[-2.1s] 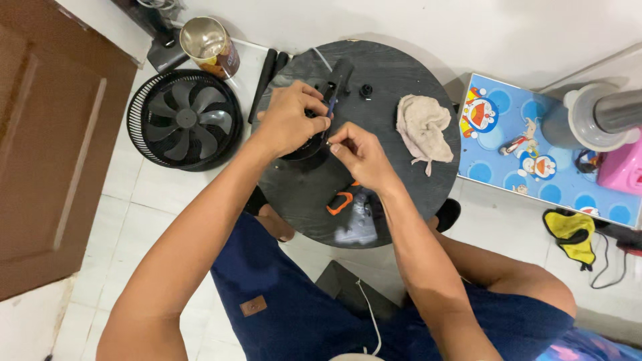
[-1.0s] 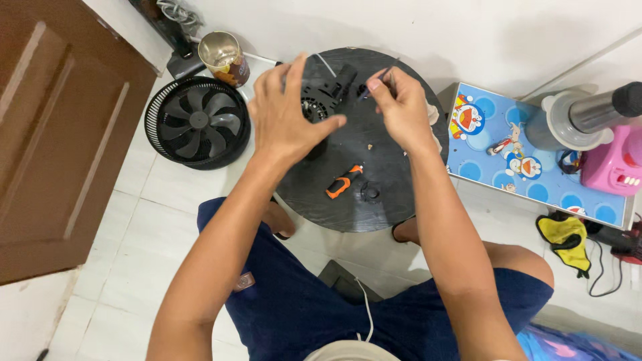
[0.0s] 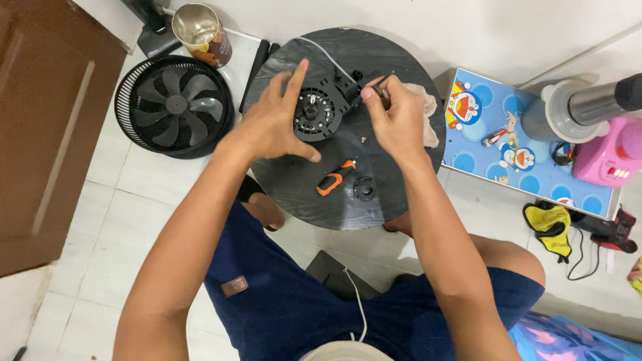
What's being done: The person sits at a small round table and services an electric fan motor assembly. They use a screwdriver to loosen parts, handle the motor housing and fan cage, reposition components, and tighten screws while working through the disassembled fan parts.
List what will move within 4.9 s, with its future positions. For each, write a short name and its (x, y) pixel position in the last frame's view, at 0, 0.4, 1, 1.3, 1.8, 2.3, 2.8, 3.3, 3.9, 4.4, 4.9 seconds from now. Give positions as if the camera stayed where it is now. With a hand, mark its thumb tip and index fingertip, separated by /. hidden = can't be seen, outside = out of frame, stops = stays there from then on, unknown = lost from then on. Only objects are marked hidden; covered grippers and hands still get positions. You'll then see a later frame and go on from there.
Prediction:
black fan motor housing: (316, 112) (316, 112) (316, 112) (316, 112) (316, 112) (316, 112) (316, 112) (316, 112) (316, 112) (316, 112) (305, 106)
small thin blue screwdriver: (379, 87) (354, 69) (345, 80) (353, 85) (357, 84) (360, 88) (343, 77) (346, 71) (348, 70) (354, 60) (335, 63)
small silver screw: (363, 139) (363, 139) (355, 131) (351, 127) (344, 126) (341, 128) (334, 119) (340, 111) (339, 111) hidden hidden
left hand: (318, 154)/(303, 54) (350, 94)/(364, 69) (347, 94)/(345, 85) (349, 95)/(350, 89) (356, 90)/(349, 93) (360, 96)/(351, 100) (346, 83)/(339, 90) (347, 77)/(339, 86) (347, 79)/(340, 86) (356, 66)/(345, 69) (272, 57)/(268, 66)
right hand: (364, 87)/(370, 91) (347, 82)/(358, 87) (363, 140)/(360, 113) (356, 138)/(354, 123) (347, 134)/(343, 128) (344, 140)/(341, 133) (339, 127)/(340, 123) (338, 123)/(346, 119) (343, 122)/(351, 121) (346, 116)/(347, 93) (335, 101)/(347, 91)

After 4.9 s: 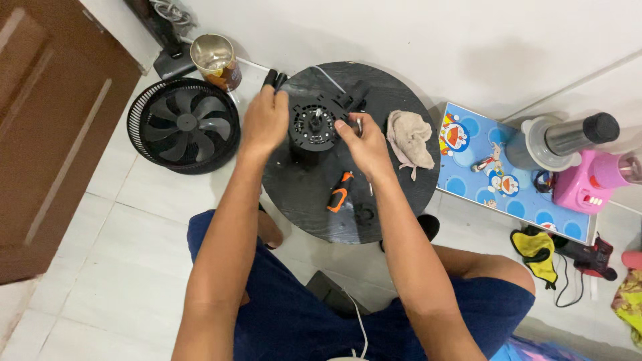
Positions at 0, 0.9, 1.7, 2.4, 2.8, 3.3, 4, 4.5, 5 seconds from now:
black fan motor housing: (315, 125) (343, 130) (373, 127) (378, 131) (366, 130) (348, 136) (353, 153) (344, 169) (345, 165)
small thin blue screwdriver: (339, 92) (309, 95) hidden hidden hidden hidden hidden (328, 128) (331, 122)
left hand: (284, 83)/(279, 91) (329, 125)/(308, 111) (383, 167)/(356, 124) (381, 164)/(367, 133) (370, 162)/(347, 117) (352, 154)/(318, 114) (354, 163)/(329, 120) (343, 189)/(338, 126) (350, 182)/(332, 134)
right hand: (338, 125)/(349, 117) (338, 142)/(369, 117) (377, 113)/(400, 122) (392, 118)/(402, 121) (393, 123)/(394, 121) (361, 171)/(382, 110) (377, 171)/(370, 123) (356, 200)/(353, 135) (360, 185)/(353, 132)

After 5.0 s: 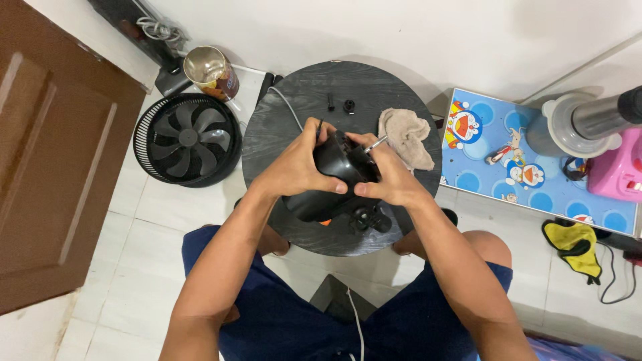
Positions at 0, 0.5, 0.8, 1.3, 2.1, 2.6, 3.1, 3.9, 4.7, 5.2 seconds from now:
black fan motor housing: (338, 172) (339, 176) (341, 179) (343, 177) (336, 148) (340, 152) (343, 139) (341, 130) stops
small thin blue screwdriver: (319, 128) (319, 132) hidden hidden hidden hidden hidden hidden (374, 154) (356, 152)
left hand: (344, 190)/(323, 140) (341, 194)/(320, 142) (343, 188)/(325, 142) (340, 186)/(330, 135) (340, 184)/(304, 141) (341, 178)/(321, 167) (345, 186)/(334, 167) (354, 190)/(347, 164) (349, 158)/(311, 102) (356, 157)/(358, 147)
right hand: (355, 192)/(347, 135) (353, 195)/(352, 134) (353, 206)/(352, 135) (350, 207)/(351, 131) (337, 195)/(364, 126) (326, 186)/(361, 121) (344, 178)/(346, 108) (361, 166)/(385, 98) (377, 155)/(374, 147) (363, 157)/(367, 151)

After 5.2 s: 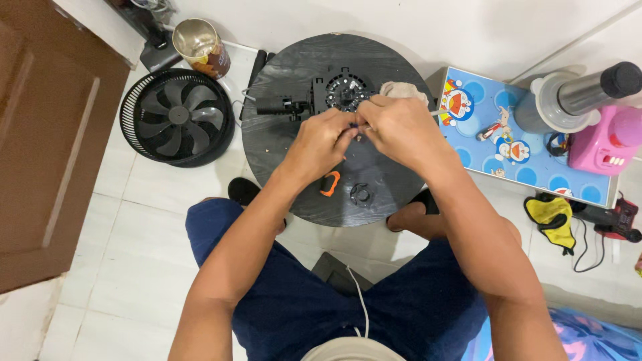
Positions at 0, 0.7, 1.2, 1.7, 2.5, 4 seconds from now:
small thin blue screwdriver: (356, 125) (325, 104) (336, 110) (306, 121) (309, 119) (312, 107)
small silver screw: (358, 138) (358, 138) (360, 141) (352, 135) (353, 125) (359, 105)
left hand: (356, 131)/(359, 120) (334, 110)/(332, 110) (343, 117)/(340, 114) (324, 128)/(321, 120) (328, 121)/(325, 115) (332, 102)/(326, 103)
right hand: (363, 130)/(367, 124) (387, 146)/(373, 124) (367, 151)/(365, 140) (354, 143)/(354, 139) (352, 132)/(355, 132) (360, 108)/(365, 112)

